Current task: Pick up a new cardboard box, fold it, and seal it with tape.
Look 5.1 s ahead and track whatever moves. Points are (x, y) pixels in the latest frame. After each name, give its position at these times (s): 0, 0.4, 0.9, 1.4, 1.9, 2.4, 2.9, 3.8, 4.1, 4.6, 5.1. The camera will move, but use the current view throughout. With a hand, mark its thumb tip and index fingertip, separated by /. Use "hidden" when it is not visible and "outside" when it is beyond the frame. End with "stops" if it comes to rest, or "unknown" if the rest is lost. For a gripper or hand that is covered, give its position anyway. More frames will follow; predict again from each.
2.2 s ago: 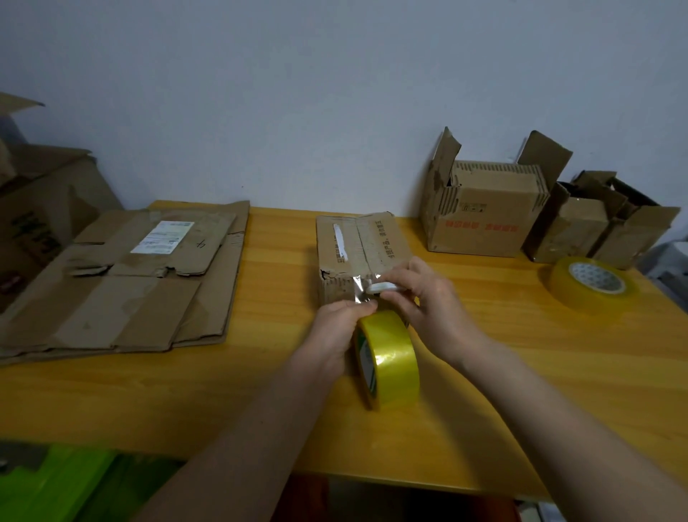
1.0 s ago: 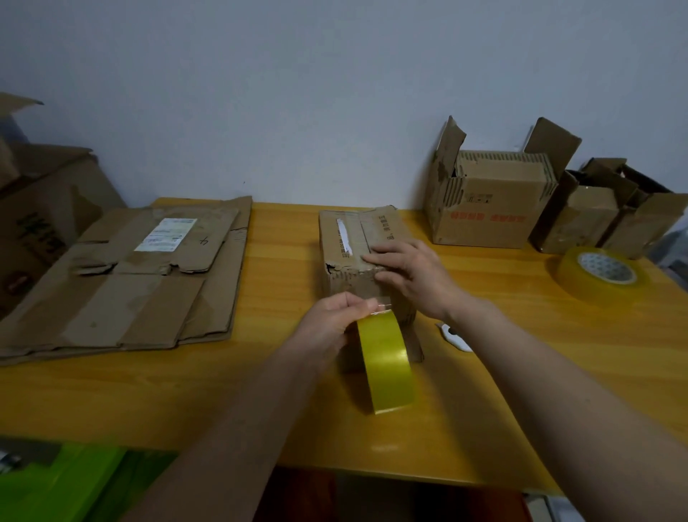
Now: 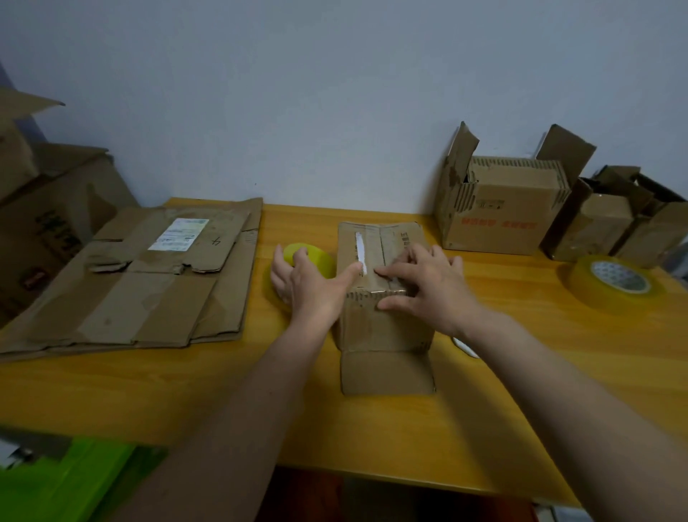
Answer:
small cardboard box with white label strip: (384, 293) (385, 293) (388, 294) (392, 302) (370, 300) (386, 314) (386, 314) (386, 314) (386, 314) (386, 314) (385, 305)
yellowish tape roll with green core: (301, 274) (303, 272) (301, 272) (304, 270) (286, 279) (299, 280) (391, 273) (519, 341) (518, 326) (488, 338) (473, 346)
left hand: (357, 257)/(302, 244) (363, 250)/(303, 240) (364, 259)/(307, 238) (366, 266)/(309, 240) (280, 248)/(268, 242) (283, 228)/(267, 223) (329, 276)/(308, 257) (355, 302)/(345, 296) (327, 282)/(317, 276) (328, 291)/(321, 287) (333, 297)/(319, 287)
right hand: (374, 298)/(373, 258) (369, 293)/(364, 271) (371, 246)/(366, 232) (363, 223)/(381, 242) (356, 285)/(355, 239) (301, 312)/(335, 219) (446, 296)/(439, 212) (549, 323)/(539, 280) (556, 318)/(514, 279) (506, 331)/(474, 293) (490, 331)/(454, 295)

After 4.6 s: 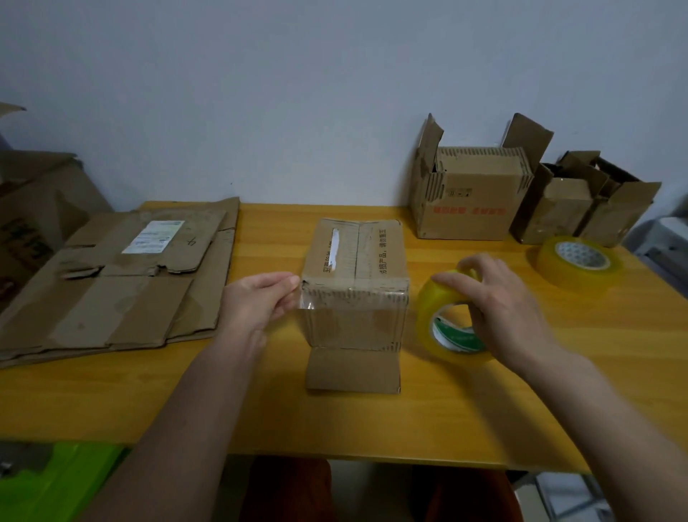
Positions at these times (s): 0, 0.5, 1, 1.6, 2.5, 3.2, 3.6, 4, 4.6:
small cardboard box with white label strip: (356, 293) (356, 292) (335, 272) (373, 274) (384, 264) (375, 269) (380, 269) (378, 265) (373, 264)
yellowish tape roll with green core: (457, 319) (443, 328) (388, 337) (352, 355) (336, 333) (336, 362) (336, 356) (341, 359) (345, 360)
small white box cutter: (438, 325) (438, 325) (438, 325) (437, 324) (349, 261) (343, 267) (346, 264) (341, 264) (335, 293)
left hand: (300, 282)/(293, 278) (306, 288)/(293, 279) (356, 268)/(293, 251) (361, 295)/(352, 246) (356, 311)/(317, 300) (351, 322)/(313, 310) (355, 299)/(342, 306) (342, 307)/(343, 311) (340, 303)/(336, 309)
right hand: (471, 310)/(440, 276) (456, 311)/(421, 279) (395, 315)/(370, 273) (440, 325)/(448, 327) (344, 267)/(354, 263) (342, 272)/(352, 265) (345, 269)/(354, 264) (343, 271)/(346, 263) (353, 302)/(347, 289)

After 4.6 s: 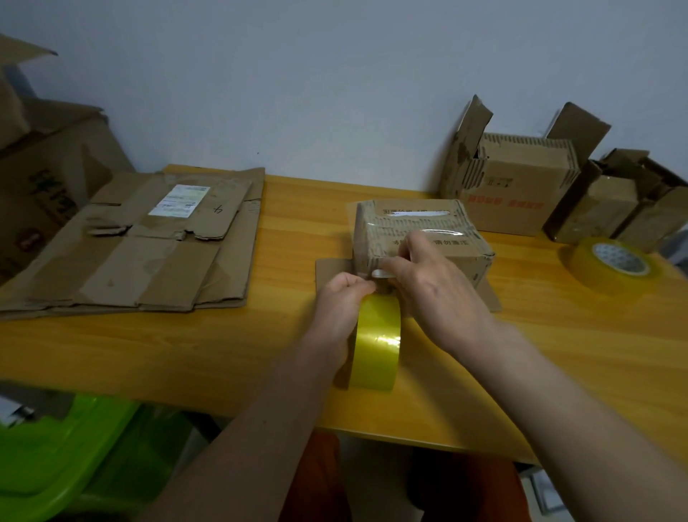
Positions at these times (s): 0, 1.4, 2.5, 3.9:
small cardboard box with white label strip: (417, 248) (414, 253) (404, 263) (405, 254)
yellowish tape roll with green core: (375, 342) (338, 311) (307, 262) (346, 254)
small white box cutter: (383, 273) (469, 324) stops
left hand: (376, 285)/(373, 290) (325, 270)/(319, 281) (279, 221)/(304, 214) (375, 244)/(383, 235)
right hand: (393, 284)/(388, 271) (387, 271)/(365, 239) (375, 252)/(386, 223) (365, 271)/(392, 242)

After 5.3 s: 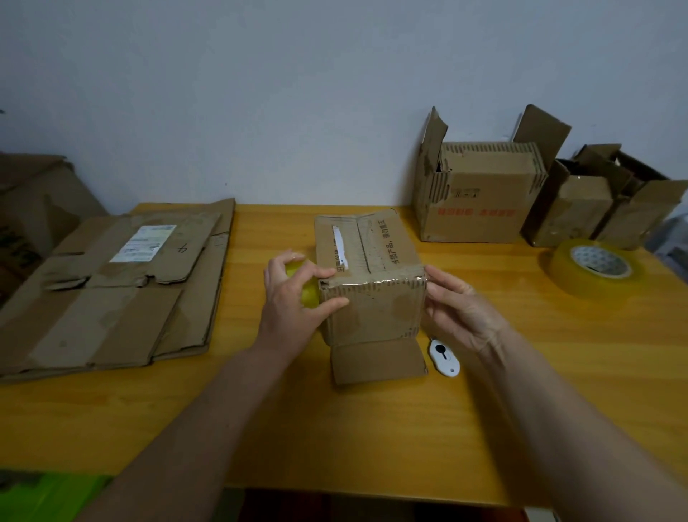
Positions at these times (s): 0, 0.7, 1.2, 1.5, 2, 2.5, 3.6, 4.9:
small cardboard box with white label strip: (371, 288) (366, 291) (345, 281) (335, 288) (347, 288) (379, 296) stops
yellowish tape roll with green core: (304, 286) (299, 288) (213, 323) (205, 303) (235, 337) (335, 391) (342, 408) (474, 327)
left hand: (344, 299)/(331, 271) (355, 300)/(331, 270) (214, 290)/(190, 242) (199, 283)/(179, 235) (216, 302)/(204, 243) (314, 338)/(309, 264) (365, 366)/(322, 258) (316, 295)/(320, 316)
right hand: (432, 298)/(416, 271) (395, 290)/(401, 239) (317, 289)/(317, 261) (392, 287)/(367, 277) (324, 303)/(315, 257) (336, 300)/(314, 321) (350, 346)/(347, 343) (501, 346)/(516, 290)

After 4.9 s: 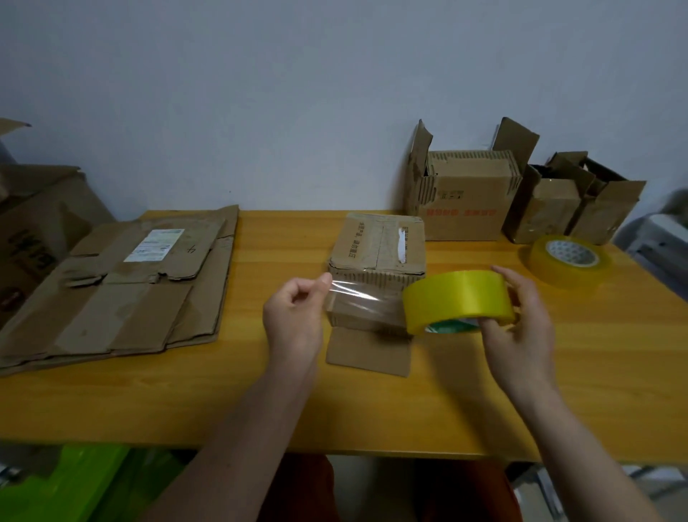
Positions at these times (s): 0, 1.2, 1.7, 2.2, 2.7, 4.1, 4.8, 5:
small cardboard box with white label strip: (376, 280) (376, 280) (376, 280) (366, 276) (365, 253) (392, 249) (384, 259) (385, 260)
yellowish tape roll with green core: (458, 302) (477, 281) (462, 296) (443, 304) (395, 315) (369, 329) (372, 362) (376, 359)
small white box cutter: (445, 311) (445, 311) (445, 311) (445, 311) hidden (375, 257) (373, 263) (370, 261)
left hand: (322, 275)/(325, 293) (315, 243)/(319, 260) (323, 255)/(325, 281) (305, 270)/(309, 242) (369, 252)/(350, 262) (365, 283)/(325, 212) (374, 324)/(375, 345) (380, 311)/(361, 310)
right hand: (481, 317)/(491, 268) (512, 278)/(484, 225) (491, 293)/(469, 242) (467, 301)/(453, 250) (388, 320)/(395, 260) (371, 254)/(374, 264) (366, 258)/(372, 270) (362, 258)/(371, 269)

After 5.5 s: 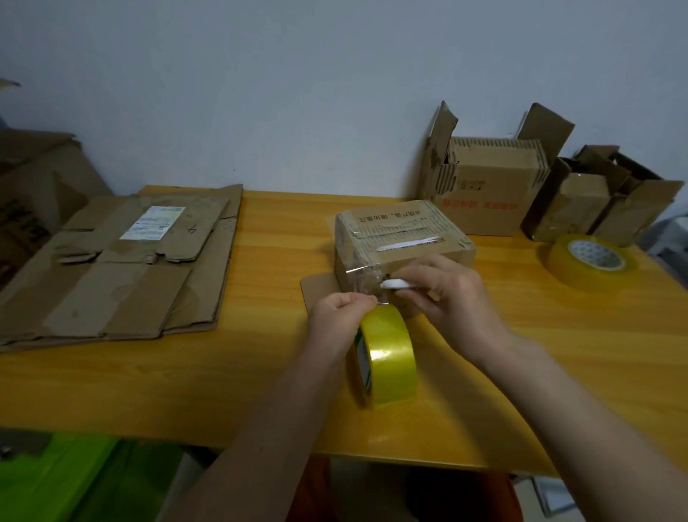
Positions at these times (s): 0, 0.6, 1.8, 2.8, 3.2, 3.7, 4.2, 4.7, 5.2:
small cardboard box with white label strip: (400, 254) (400, 254) (400, 254) (400, 254) (400, 254) (387, 269) (348, 280) (345, 283) (339, 284)
yellowish tape roll with green core: (384, 353) (384, 355) (392, 371) (398, 351) (507, 344) (556, 354) stops
small white box cutter: (398, 284) (440, 317) hidden hidden (442, 337) (442, 337) (442, 337) (442, 337) hidden
left hand: (376, 299)/(373, 301) (376, 298)/(376, 305) (384, 314)/(383, 310) (391, 307)/(387, 311) (438, 257)/(414, 218) (370, 227)/(354, 226) (312, 241)/(344, 240) (346, 287)/(338, 270) (313, 273)/(325, 251)
right hand: (400, 293)/(393, 277) (434, 322)/(440, 307) (386, 296)/(395, 318) (399, 319)/(425, 276) (493, 355)/(513, 355) (450, 277)/(463, 252) (406, 212)/(365, 220) (357, 285)/(357, 248) (298, 299)/(324, 243)

